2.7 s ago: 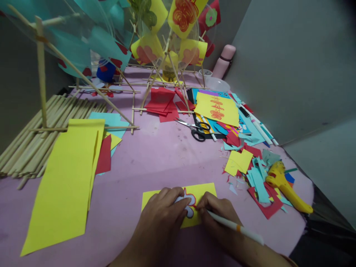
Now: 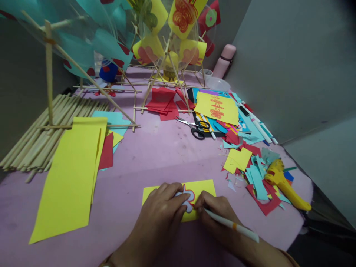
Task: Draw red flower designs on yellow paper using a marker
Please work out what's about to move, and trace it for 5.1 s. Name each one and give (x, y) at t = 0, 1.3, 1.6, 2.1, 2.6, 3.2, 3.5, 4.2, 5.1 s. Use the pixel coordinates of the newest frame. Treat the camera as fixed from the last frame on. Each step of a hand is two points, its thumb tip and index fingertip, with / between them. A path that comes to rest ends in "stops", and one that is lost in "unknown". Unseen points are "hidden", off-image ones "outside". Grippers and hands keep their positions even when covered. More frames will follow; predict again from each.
white marker with red tip: (228, 222) (230, 230) (230, 232) (229, 233) (228, 234) (227, 233) (227, 233) (224, 233) (222, 234)
right hand: (199, 206)/(200, 217) (204, 217)/(202, 223) (205, 220)/(203, 226) (204, 223)/(200, 227) (202, 222)/(198, 227) (202, 222)/(200, 226) (200, 220)/(198, 225) (197, 218)/(193, 223) (196, 215)/(191, 222)

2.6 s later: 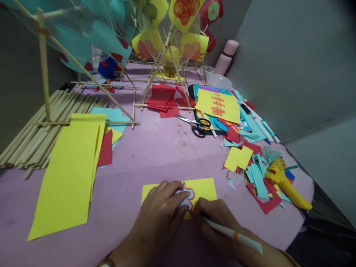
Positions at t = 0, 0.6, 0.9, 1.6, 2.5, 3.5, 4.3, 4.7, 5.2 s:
white marker with red tip: (228, 232) (227, 232) (227, 232) (224, 232) (222, 233) (217, 241) (211, 249) stops
right hand: (201, 221)/(198, 226) (201, 220)/(199, 224) (200, 219)/(198, 224) (196, 216)/(193, 221) (196, 213)/(191, 220) (191, 212)/(191, 222) (192, 217)/(189, 225) stops

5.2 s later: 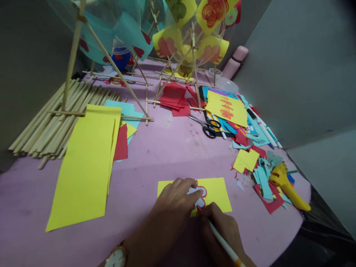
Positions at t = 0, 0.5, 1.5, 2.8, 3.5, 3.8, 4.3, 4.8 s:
white marker with red tip: (224, 243) (222, 244) (221, 244) (221, 246) (235, 234) (237, 234) (233, 236) (233, 234)
left hand: (195, 202)/(205, 196) (196, 204)/(206, 195) (193, 205)/(206, 195) (195, 205)/(206, 195) (192, 201)/(206, 195) (191, 200)/(206, 195) (189, 200)/(202, 192) (192, 201)/(196, 203)
right hand: (206, 214)/(202, 222) (206, 215)/(199, 225) (204, 220)/(200, 226) (201, 219)/(197, 224) (215, 213)/(212, 214) (211, 209)/(206, 215) (205, 208)/(203, 213) (204, 212)/(204, 214)

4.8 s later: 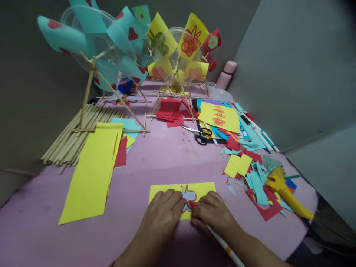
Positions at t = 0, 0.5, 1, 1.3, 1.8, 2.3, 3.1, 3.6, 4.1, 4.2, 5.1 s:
white marker with red tip: (219, 238) (219, 226) (215, 218) (215, 214) (216, 212) (218, 203) (210, 205) (209, 205) (208, 205) (208, 205) (210, 210)
left hand: (181, 205)/(186, 207) (182, 215)/(188, 207) (195, 222)/(190, 209) (199, 227)/(192, 206) (190, 221)/(190, 207) (193, 225)/(188, 205) (194, 224)/(188, 203) (195, 224)/(188, 202) (194, 222)/(187, 202) stops
right hand: (191, 215)/(193, 218) (195, 210)/(193, 214) (189, 204)/(190, 210) (191, 202)/(190, 210) (193, 201)/(192, 210) (194, 193)/(198, 199) (190, 195)/(191, 197) (189, 194)/(191, 197) (190, 193)/(190, 196) (190, 193)/(190, 196) (192, 196)/(192, 200)

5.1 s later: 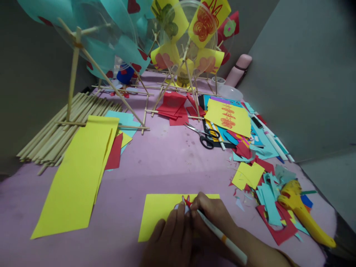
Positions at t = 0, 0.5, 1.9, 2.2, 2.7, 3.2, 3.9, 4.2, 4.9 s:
white marker with red tip: (216, 231) (219, 236) (218, 221) (215, 221) (218, 221) (218, 224) (217, 223) (216, 222) (214, 221)

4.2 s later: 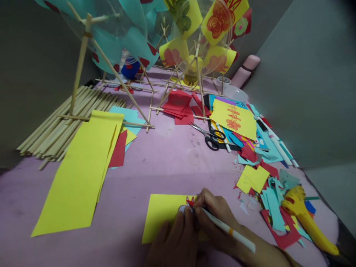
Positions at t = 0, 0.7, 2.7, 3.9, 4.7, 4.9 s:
white marker with red tip: (222, 225) (220, 224) (223, 227) (218, 228) (213, 229) (214, 230)
right hand: (195, 209)/(198, 214) (195, 206)/(197, 211) (196, 214)/(200, 219) (193, 215)/(196, 221) (188, 214)/(193, 221) (188, 215)/(193, 221)

